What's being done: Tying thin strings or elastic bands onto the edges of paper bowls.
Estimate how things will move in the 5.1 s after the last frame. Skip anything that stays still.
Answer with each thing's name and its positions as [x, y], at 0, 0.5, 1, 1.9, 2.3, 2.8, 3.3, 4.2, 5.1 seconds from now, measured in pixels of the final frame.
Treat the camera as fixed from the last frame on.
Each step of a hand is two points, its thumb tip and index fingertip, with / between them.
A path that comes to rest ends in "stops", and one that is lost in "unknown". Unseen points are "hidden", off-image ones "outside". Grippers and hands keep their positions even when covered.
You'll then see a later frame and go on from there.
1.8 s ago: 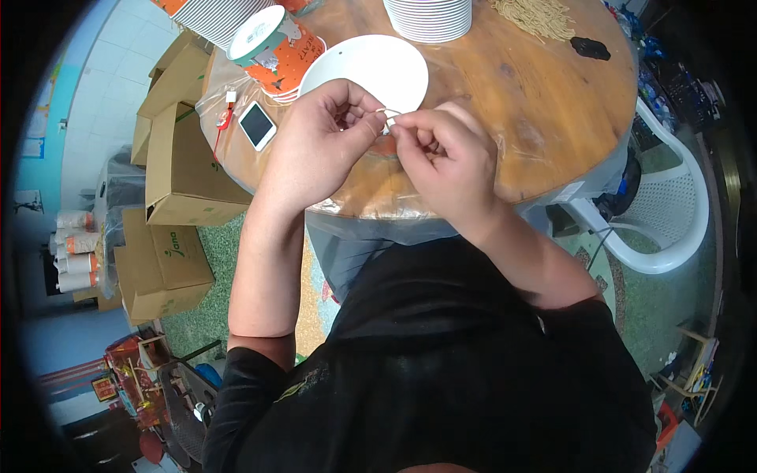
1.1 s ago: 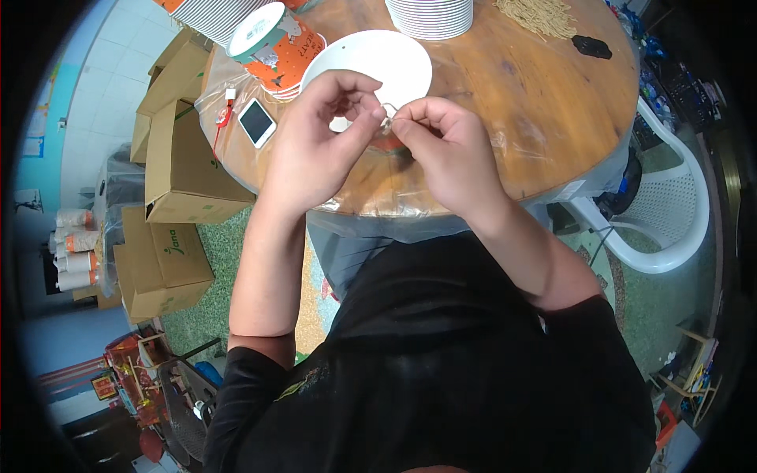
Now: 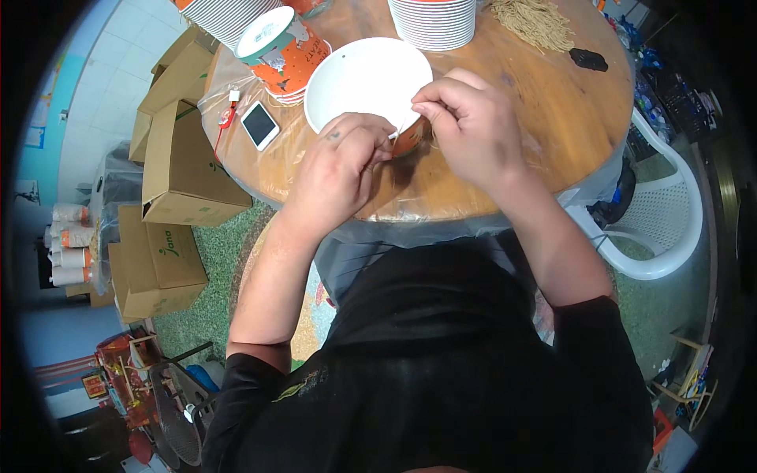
orange paper bowl with white inside: [369, 90] [375, 81] [379, 78] [376, 74] [377, 71] [384, 67] [379, 65] [378, 58] [374, 56]
thin tan string: [403, 127] [408, 111] [409, 112] [407, 111] [410, 111] [409, 111] [415, 110] [408, 107] [414, 103]
left hand: [379, 145]/[379, 145] [402, 127]/[401, 108] [404, 115]/[400, 118] [398, 108]/[397, 108] [398, 105]/[401, 99] [401, 109]/[407, 92] [405, 109]/[405, 108] [407, 107]/[408, 96] [407, 99]/[405, 94]
right hand: [422, 101]/[422, 102] [419, 110]/[418, 102] [400, 146]/[402, 144] [402, 141]/[408, 135] [408, 124]/[412, 125] [414, 114]/[415, 117] [417, 114]/[421, 112] [418, 106]/[409, 100] [422, 107]/[434, 108]

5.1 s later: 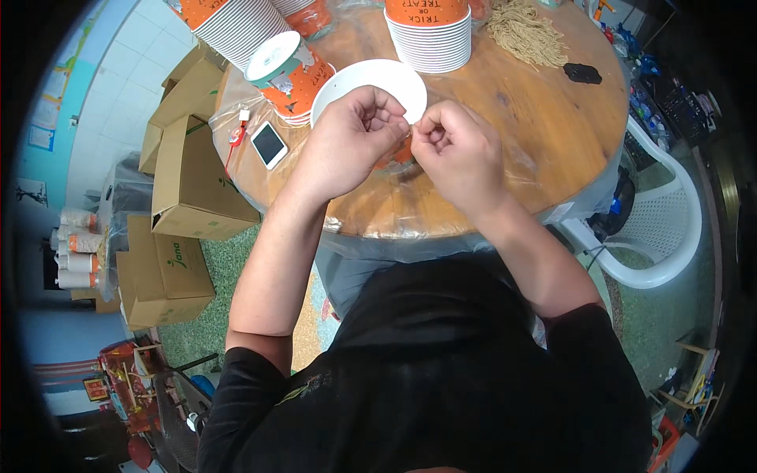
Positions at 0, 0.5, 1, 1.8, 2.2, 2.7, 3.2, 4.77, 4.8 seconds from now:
orange paper bowl with white inside: [374, 83] [372, 89] [379, 91] [382, 90] [385, 93] [397, 106] [376, 109] [372, 125] [372, 125]
thin tan string: [412, 127] [413, 124] [415, 131] [416, 155] [423, 148] [419, 182] [395, 164] [416, 133] [417, 133]
left hand: [405, 123]/[403, 118] [406, 129]/[410, 126] [405, 125]/[411, 122] [408, 121]/[399, 118] [409, 155]/[419, 134] [393, 165]/[403, 154] [322, 118]/[304, 100] [428, 224]/[429, 198] [428, 223]/[428, 198]
right hand: [419, 130]/[429, 132] [416, 129]/[434, 139] [417, 136]/[438, 147] [425, 171]/[445, 159] [439, 152]/[452, 146] [434, 212]/[425, 181] [468, 217]/[468, 213] [456, 196]/[440, 185] [455, 197]/[440, 186]

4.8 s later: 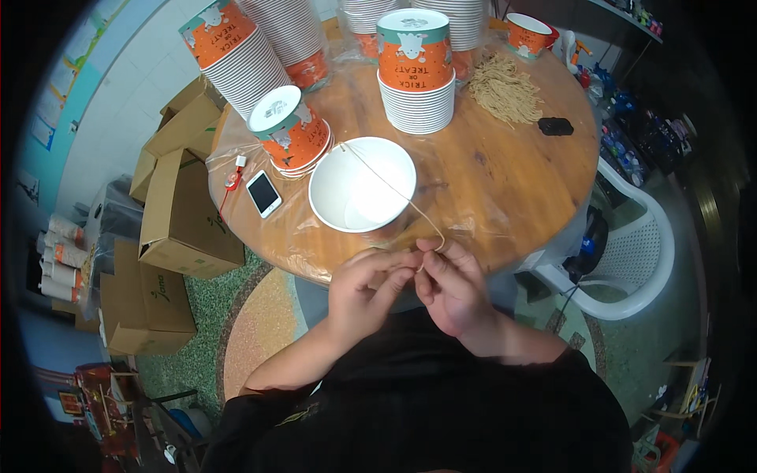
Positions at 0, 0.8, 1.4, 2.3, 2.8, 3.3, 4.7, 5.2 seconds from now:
orange paper bowl with white inside: [363, 186] [363, 186] [363, 186] [363, 186] [364, 180] [365, 176] [362, 167] [355, 163]
thin tan string: [403, 196] [404, 195] [397, 199] [404, 188] [403, 176] [406, 170] [415, 169] [343, 166]
left hand: [411, 275]/[412, 254] [404, 270]/[411, 260] [416, 265]/[413, 256] [397, 269]/[395, 254] [382, 232]/[388, 211] [387, 210]/[395, 206] [384, 199]/[381, 198] [389, 199]/[393, 189]
right hand: [435, 253]/[422, 243] [424, 246]/[423, 227] [421, 268]/[421, 251] [411, 264]/[416, 261] [407, 229]/[411, 228] [407, 222]/[413, 220] [435, 196]/[442, 190] [420, 186]/[407, 188]

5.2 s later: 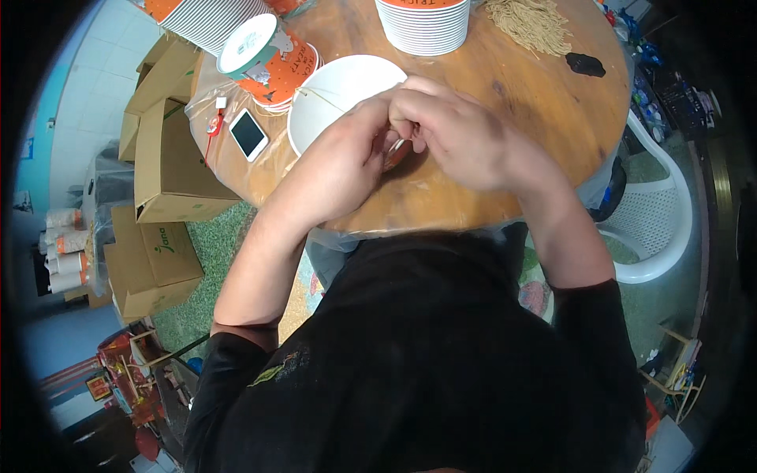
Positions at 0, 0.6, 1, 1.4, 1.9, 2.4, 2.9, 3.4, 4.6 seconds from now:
orange paper bowl with white inside: [345, 97] [359, 95] [362, 95] [368, 91] [367, 89] [372, 84] [376, 81] [405, 106] [387, 86]
thin tan string: [329, 104] [408, 128] [404, 125] [417, 119] [423, 135] [421, 125] [425, 142] [417, 128] [454, 130]
left hand: [389, 140]/[393, 128] [396, 132]/[388, 125] [403, 139]/[396, 125] [409, 148]/[409, 126] [411, 140]/[408, 130] [414, 123]/[414, 126] [411, 118]/[406, 111] [408, 117]/[406, 97] [438, 150]/[452, 126]
right hand: [428, 124]/[411, 127] [416, 132]/[425, 118] [410, 133]/[421, 121] [415, 131]/[430, 116] [432, 139]/[439, 122] [428, 146]/[435, 130] [442, 159]/[446, 159] [435, 143]/[430, 133] [461, 139]/[446, 135]

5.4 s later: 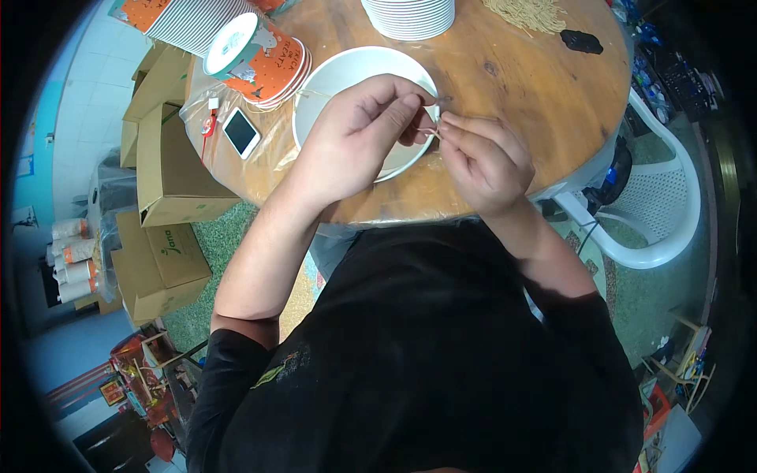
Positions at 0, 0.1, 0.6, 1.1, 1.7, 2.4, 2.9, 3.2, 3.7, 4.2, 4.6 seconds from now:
orange paper bowl with white inside: [364, 76] [362, 77] [366, 84] [366, 91] [413, 96] [228, 29] [254, 59] stops
thin tan string: [431, 130] [430, 136] [431, 140] [427, 151] [344, 95] [191, 96] hidden hidden hidden hidden hidden
orange paper bowl with white inside: hidden hidden hidden hidden outside outside outside outside outside hidden [331, 78]
left hand: [426, 108]/[433, 103] [425, 110]/[435, 105] [430, 126]/[431, 129] [416, 124]/[404, 122] [400, 151]/[389, 131] [231, 87]/[235, 86] [263, 116]/[268, 109] [323, 134]/[310, 122] [341, 137]/[331, 123] [348, 138]/[340, 125] [318, 172]/[272, 123]
right hand: [442, 131]/[446, 124] [440, 133]/[445, 128] [433, 135]/[446, 135] [437, 161]/[449, 161] [448, 147]/[506, 73] [213, 32]/outside [223, 71]/[229, 30] outside outside unknown

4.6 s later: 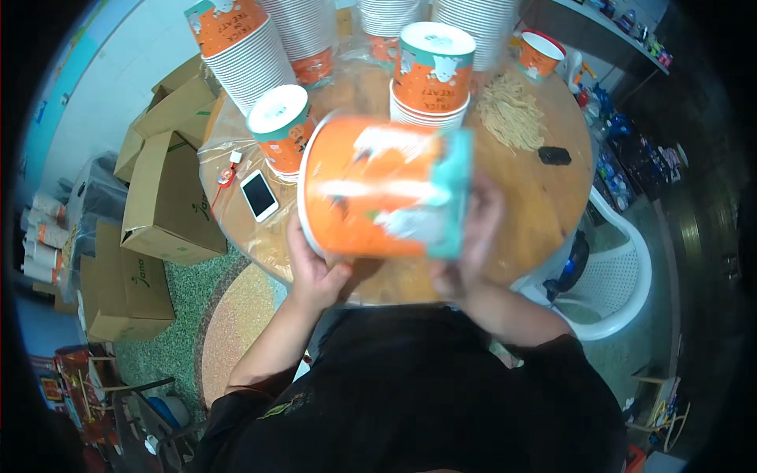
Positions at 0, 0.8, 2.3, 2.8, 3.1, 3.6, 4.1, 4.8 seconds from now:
orange paper bowl with white inside: [384, 189] [370, 198] stops
left hand: [348, 255]/[310, 203] [379, 258]/[384, 233] [402, 282]/[404, 263] [402, 285]/[402, 278] [406, 280]/[403, 279] [403, 276]/[402, 272] [400, 275]/[402, 271] [402, 271]/[396, 276]
right hand: [429, 270]/[484, 169] [513, 141]/[513, 141] [441, 276]/[413, 256] [420, 295]/[408, 270] [409, 289]/[415, 276] [404, 284]/[407, 262] [410, 280]/[416, 274] [408, 280]/[413, 278]

